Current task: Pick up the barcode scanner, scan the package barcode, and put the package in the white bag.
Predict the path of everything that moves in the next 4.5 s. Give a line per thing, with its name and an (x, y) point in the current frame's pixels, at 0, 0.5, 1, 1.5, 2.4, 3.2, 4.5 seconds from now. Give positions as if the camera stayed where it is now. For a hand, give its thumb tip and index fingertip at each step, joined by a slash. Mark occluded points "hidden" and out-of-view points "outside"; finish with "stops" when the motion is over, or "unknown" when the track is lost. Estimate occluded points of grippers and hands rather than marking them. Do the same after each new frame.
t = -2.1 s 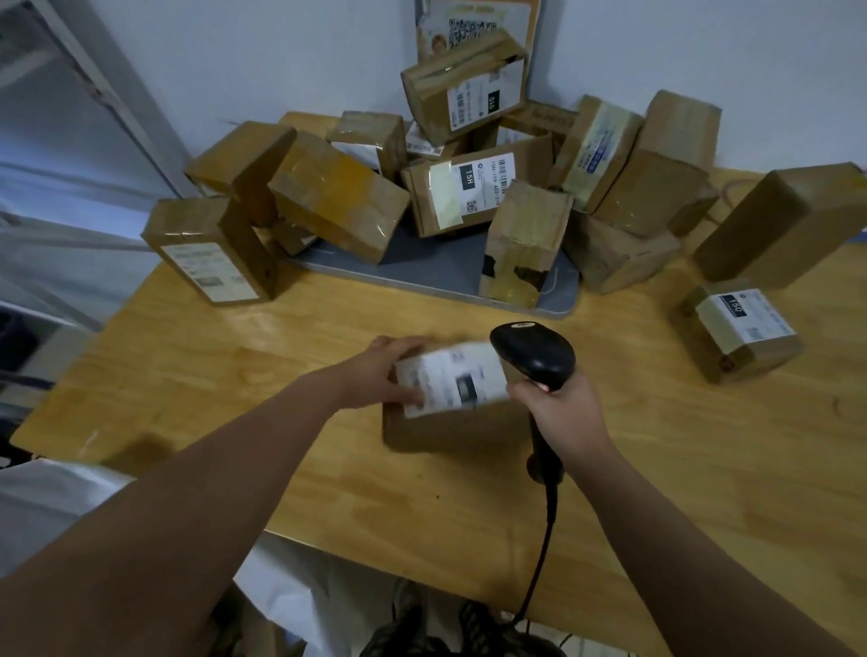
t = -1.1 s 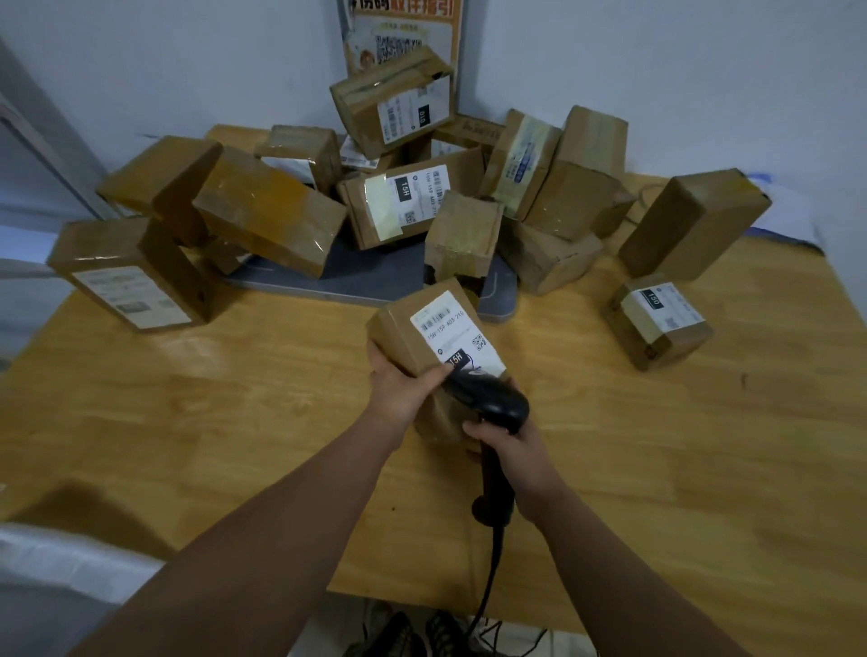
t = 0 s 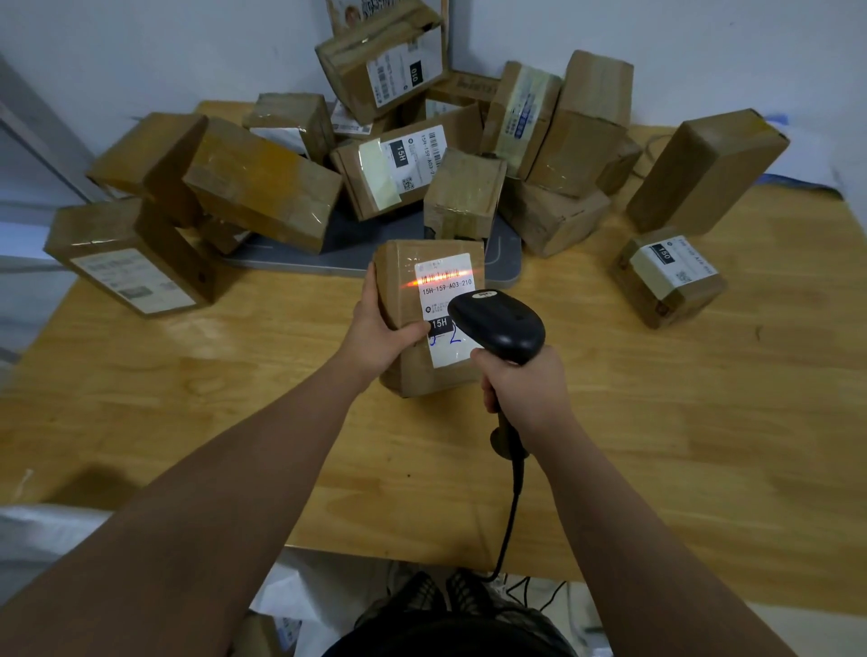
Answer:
black barcode scanner: (503, 347) (513, 349) (520, 338) (526, 338) (479, 357) outside (234, 589)
brown box with blue handwriting on label: (429, 317) (430, 316) (434, 312) (432, 313) (402, 331) outside hidden
left hand: (432, 324)/(381, 256) (431, 324)/(376, 261) (441, 322)/(379, 259) (428, 323)/(375, 262) (408, 344)/(335, 306) outside (107, 613)/(101, 561)
right hand: (477, 357)/(486, 373) (487, 359)/(496, 380) (495, 351)/(502, 366) (498, 355)/(508, 368) (448, 372)/(460, 386) outside (240, 618)/(246, 653)

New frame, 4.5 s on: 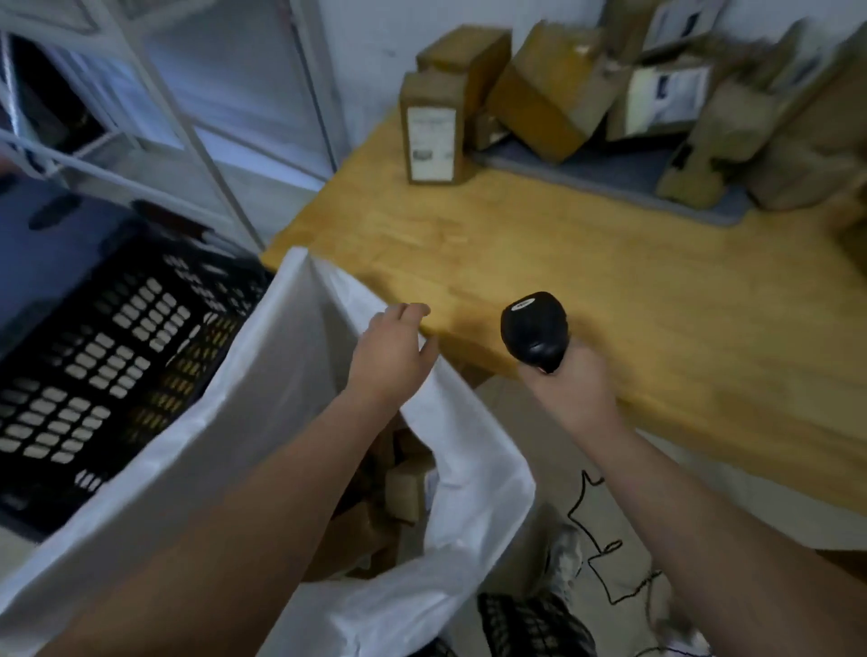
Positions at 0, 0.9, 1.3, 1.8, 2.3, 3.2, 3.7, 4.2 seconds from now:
black barcode scanner: (536, 336) outside outside (789, 251) (807, 252) (797, 246) (712, 285) (495, 435)
small taped box with black patches: (715, 146) (691, 153) (679, 171) (631, 270) (623, 259) (620, 260) (551, 256) (358, 445)
left hand: (433, 332)/(425, 302) (760, 145)/(721, 110) (764, 136)/(732, 87) (688, 204)/(671, 200) (718, 166)/(664, 184) (711, 162)/(654, 186) (603, 247)/(535, 237) (381, 493)/(306, 442)
right hand: (523, 367)/(546, 376) (841, 160)/(841, 176) (838, 184)/(835, 199) (761, 257)/(759, 250) (774, 255)/(785, 277) (770, 252)/(774, 265) (672, 296)/(689, 308) (473, 457)/(490, 477)

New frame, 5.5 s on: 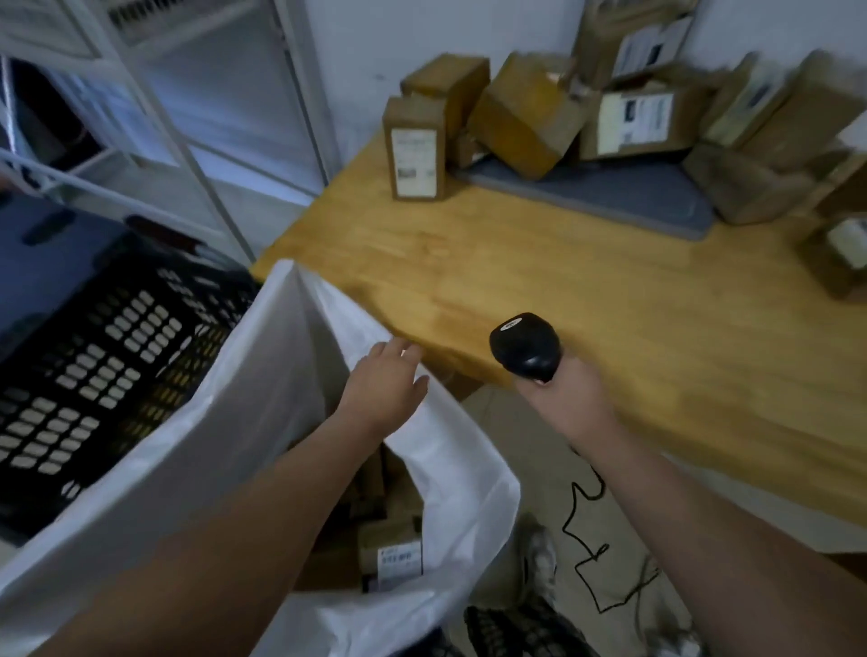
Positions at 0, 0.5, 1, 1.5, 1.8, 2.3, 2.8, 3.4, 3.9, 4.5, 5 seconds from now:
black barcode scanner: (527, 351) (653, 196) (594, 120) (533, 106) (533, 112) (623, 196) (744, 259) (771, 259) (772, 259) (803, 183) (754, 208)
brown box with large pale label: (416, 148) (416, 148) (416, 148) (422, 147) (431, 158) (536, 194) (639, 256) (659, 255) (660, 254) (657, 259) (664, 267)
left hand: (426, 370)/(423, 342) (530, 224)/(514, 201) (481, 157)/(458, 109) (436, 156)/(414, 97) (422, 167)/(423, 108) (532, 177)/(505, 156) (620, 209)/(597, 207) (637, 206)/(613, 201) (633, 206)/(603, 201) (620, 213)/(586, 212) (613, 222)/(586, 228)
right hand: (517, 379)/(534, 378) (637, 221)/(655, 227) (574, 135)/(583, 136) (519, 119)/(529, 133) (518, 125)/(524, 137) (603, 202)/(606, 212) (715, 266)/(727, 270) (744, 265)/(755, 275) (744, 268)/(760, 270) (766, 192)/(775, 201) (721, 219)/(735, 226)

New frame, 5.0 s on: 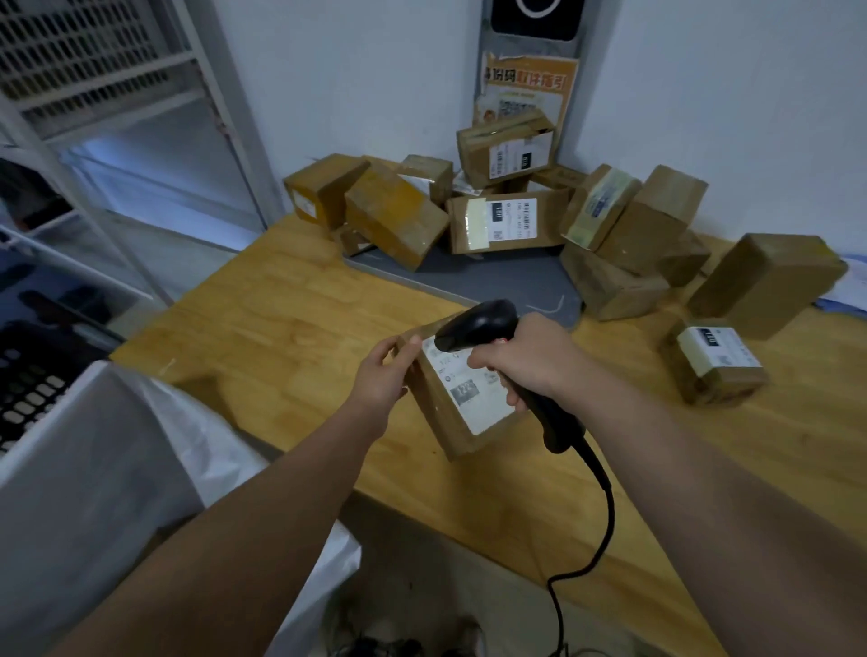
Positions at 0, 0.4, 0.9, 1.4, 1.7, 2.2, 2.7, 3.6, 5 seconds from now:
black barcode scanner: (501, 345) (341, 423) (216, 543) (248, 570) (263, 564) (320, 501) (591, 406) (585, 240) (594, 340)
brown box with large pale label: (458, 386) (278, 402) (113, 543) (177, 592) (187, 588) (178, 590) hidden hidden hidden
long brown box with 15H label and pale green strip: (507, 221) (507, 221) (507, 221) (507, 221) (507, 221) (507, 221) (507, 221) (509, 218) (537, 341)
left hand: (416, 337)/(408, 336) (249, 390)/(240, 387) (133, 556)/(99, 511) (199, 611)/(193, 565) (224, 571)/(208, 545) (246, 494)/(249, 472) (479, 369)/(478, 347) (488, 257)/(496, 191) (515, 326)/(486, 324)
right hand: (470, 354)/(486, 362) (312, 440)/(321, 445) (190, 564)/(200, 559) (233, 590)/(239, 591) (250, 582)/(254, 585) (307, 519)/(310, 543) (566, 413)/(574, 428) (568, 241)/(572, 252) (571, 332)/(574, 334)

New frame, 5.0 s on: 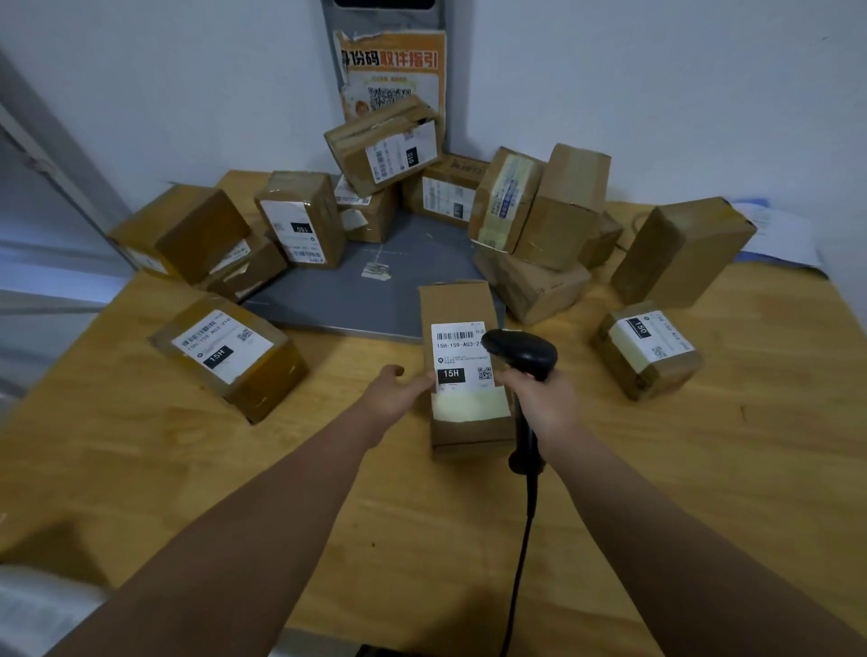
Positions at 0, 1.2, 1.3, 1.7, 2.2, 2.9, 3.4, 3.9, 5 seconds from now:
black barcode scanner: (523, 375) (562, 419) (564, 427) (598, 442) (520, 462) outside outside outside (235, 556)
long brown box with 15H label and pale green strip: (465, 368) (476, 348) (480, 350) (490, 354) (432, 385) outside outside outside outside
left hand: (433, 370)/(403, 366) (472, 377)/(426, 315) (476, 379)/(428, 317) (482, 384)/(435, 320) (431, 410)/(364, 349) outside outside outside (128, 607)/(111, 554)
right hand: (495, 371)/(500, 371) (531, 414)/(534, 435) (534, 425)/(538, 441) (566, 438)/(567, 444) (486, 466)/(491, 473) outside outside outside (228, 578)/(231, 601)

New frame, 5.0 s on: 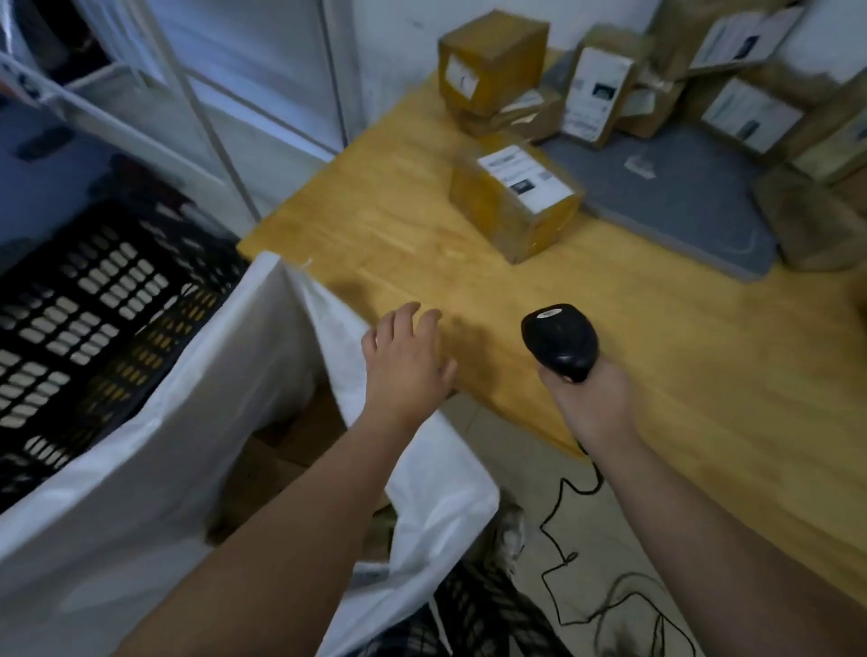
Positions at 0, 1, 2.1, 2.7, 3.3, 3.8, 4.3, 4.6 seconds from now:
black barcode scanner: (562, 347) (745, 267) (768, 299) (764, 299) (737, 369) (499, 490) (463, 534) (455, 519)
box with wide yellow tape and 15H label: (516, 195) (617, 260) (654, 296) (647, 298) (648, 333) (354, 455) (285, 525) (281, 568)
left hand: (445, 357)/(434, 313) (652, 292)/(611, 233) (644, 292)/(601, 241) (647, 273)/(578, 264) (667, 334)/(597, 314) (362, 515)/(296, 431) (295, 575)/(251, 502) (296, 579)/(266, 516)
right hand: (539, 365)/(558, 379) (716, 262)/(715, 271) (739, 291)/(746, 309) (733, 300)/(743, 305) (704, 366)/(699, 352) (459, 494)/(469, 501) (420, 531)/(454, 540) (425, 552)/(435, 556)

